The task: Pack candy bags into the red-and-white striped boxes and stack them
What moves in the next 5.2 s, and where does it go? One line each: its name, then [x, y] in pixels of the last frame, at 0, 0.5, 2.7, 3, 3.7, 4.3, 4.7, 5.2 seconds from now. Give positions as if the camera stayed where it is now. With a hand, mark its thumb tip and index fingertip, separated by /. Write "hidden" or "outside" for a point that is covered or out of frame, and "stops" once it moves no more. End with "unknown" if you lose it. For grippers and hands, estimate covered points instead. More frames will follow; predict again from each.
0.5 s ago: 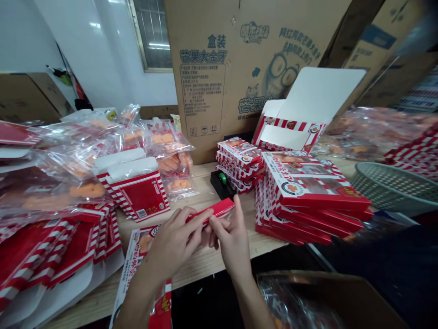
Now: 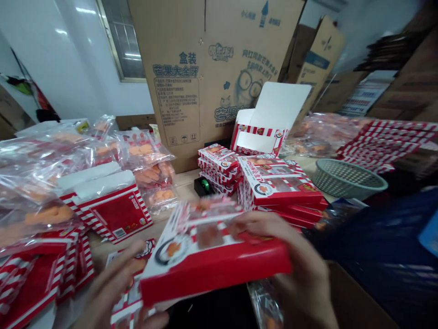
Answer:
red-and-white striped candy box: [212, 249] [287, 175] hidden [298, 174] stops
red-and-white striped candy box: [127, 283] [151, 287] hidden [153, 253] [169, 245] [166, 242] [164, 247] [169, 245]
left hand: [146, 290]/[138, 257] [141, 297]/[143, 280] unknown
right hand: [252, 247]/[250, 232] [337, 191]/[324, 177] unknown

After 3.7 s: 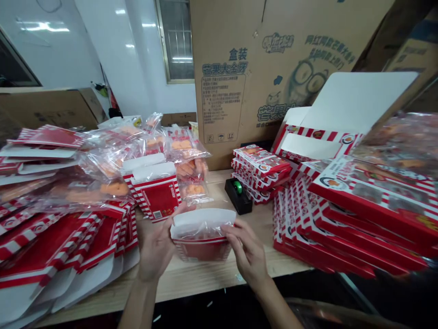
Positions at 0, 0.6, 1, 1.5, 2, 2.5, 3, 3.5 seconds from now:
red-and-white striped candy box: [203, 238] [201, 234] [199, 239] [202, 238] [205, 238] [211, 230] [210, 227] hidden
left hand: [166, 220]/[187, 206] [186, 227]/[188, 233] [181, 232]/[184, 235] [188, 234]/[187, 236] [186, 232]/[188, 227] [198, 234]/[200, 230] [205, 233]/[214, 213] unknown
right hand: [230, 235]/[220, 229] [215, 225]/[224, 225] [214, 232]/[214, 232] [250, 195]/[245, 195] [247, 204]/[246, 208] [240, 225]/[249, 208] [225, 224]/[229, 207] [419, 237]/[408, 208]

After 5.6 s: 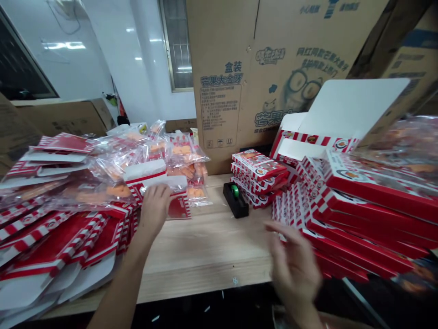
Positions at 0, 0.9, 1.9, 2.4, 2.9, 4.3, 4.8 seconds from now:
red-and-white striped candy box: [168, 201] [214, 231] [215, 243] [210, 238] [212, 237] hidden [390, 177]
red-and-white striped candy box: [145, 178] [145, 178] [145, 178] [145, 178] [145, 178] [162, 245] [179, 258]
left hand: [177, 194]/[176, 196] [198, 213]/[204, 204] [195, 232]/[199, 233] [197, 234]/[198, 231] [197, 229]/[198, 227] [170, 241]/[166, 220] [196, 299]/[191, 261]

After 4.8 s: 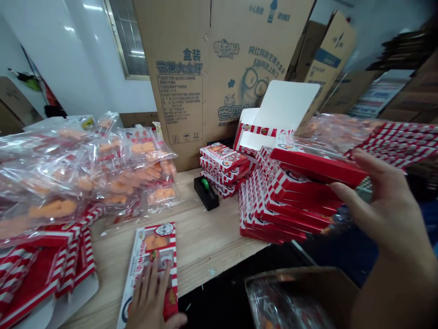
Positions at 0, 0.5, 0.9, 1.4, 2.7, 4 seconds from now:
red-and-white striped candy box: [318, 160] [305, 159] stops
red-and-white striped candy box: [151, 272] [166, 279] [174, 239] [182, 245] [176, 252] [174, 244]
left hand: [175, 305]/[167, 267] outside/[179, 296] [148, 258]/[148, 241] [163, 244]/[172, 243] [153, 246]/[155, 249] [157, 240]/[157, 242]
right hand: [329, 185]/[352, 152] [231, 270]/[237, 247] [201, 242]/[198, 228] [206, 237]/[197, 235] [189, 253]/[187, 244] [215, 202]/[215, 208]

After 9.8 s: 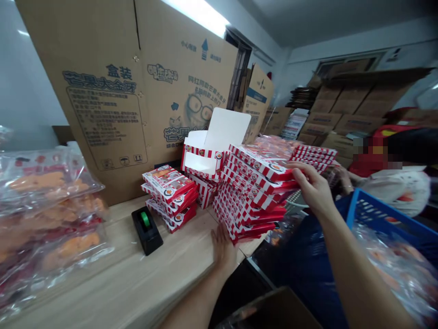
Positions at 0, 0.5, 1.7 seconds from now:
tall stack of striped candy boxes: [250, 201] [251, 202] [185, 228]
right hand: [295, 169]/[287, 167] [300, 165]/[296, 156] unknown

